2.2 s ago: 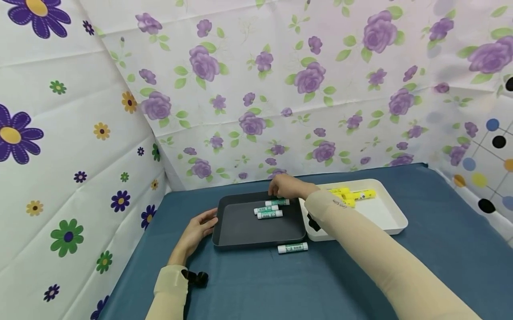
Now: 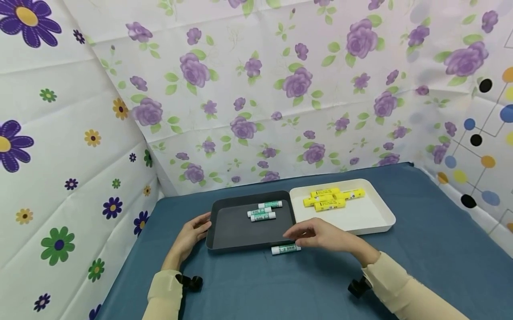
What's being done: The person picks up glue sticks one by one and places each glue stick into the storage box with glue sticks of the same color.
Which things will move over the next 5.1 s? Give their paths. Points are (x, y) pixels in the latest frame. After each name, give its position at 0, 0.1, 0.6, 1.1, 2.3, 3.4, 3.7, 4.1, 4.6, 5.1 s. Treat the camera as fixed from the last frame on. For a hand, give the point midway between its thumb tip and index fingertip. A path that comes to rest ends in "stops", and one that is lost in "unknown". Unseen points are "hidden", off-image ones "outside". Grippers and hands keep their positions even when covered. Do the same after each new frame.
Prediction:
green and white glue stick: (286, 249) (286, 249) (286, 249) (286, 249) (287, 255) (288, 262) (288, 262) (286, 260) (285, 251) (276, 238)
right hand: (286, 236) (286, 238) (283, 244) (283, 249) (283, 253) (283, 259) (283, 259) (282, 256) (281, 247) (273, 234)

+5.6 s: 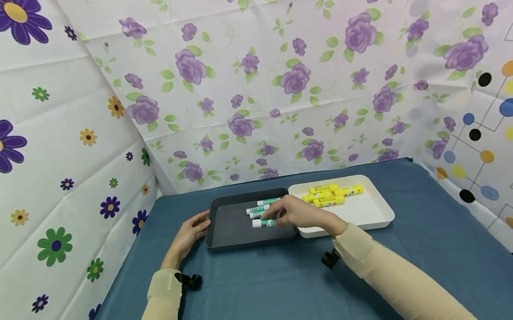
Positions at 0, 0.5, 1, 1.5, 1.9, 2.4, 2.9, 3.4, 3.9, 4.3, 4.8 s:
green and white glue stick: (267, 223) (258, 208) (255, 202) (250, 201) (249, 201) (247, 202) (246, 205) stops
right hand: (264, 220) (256, 206) (251, 199) (247, 198) (246, 198) (244, 200) (244, 201) (245, 202) (247, 200) (251, 199) (254, 200)

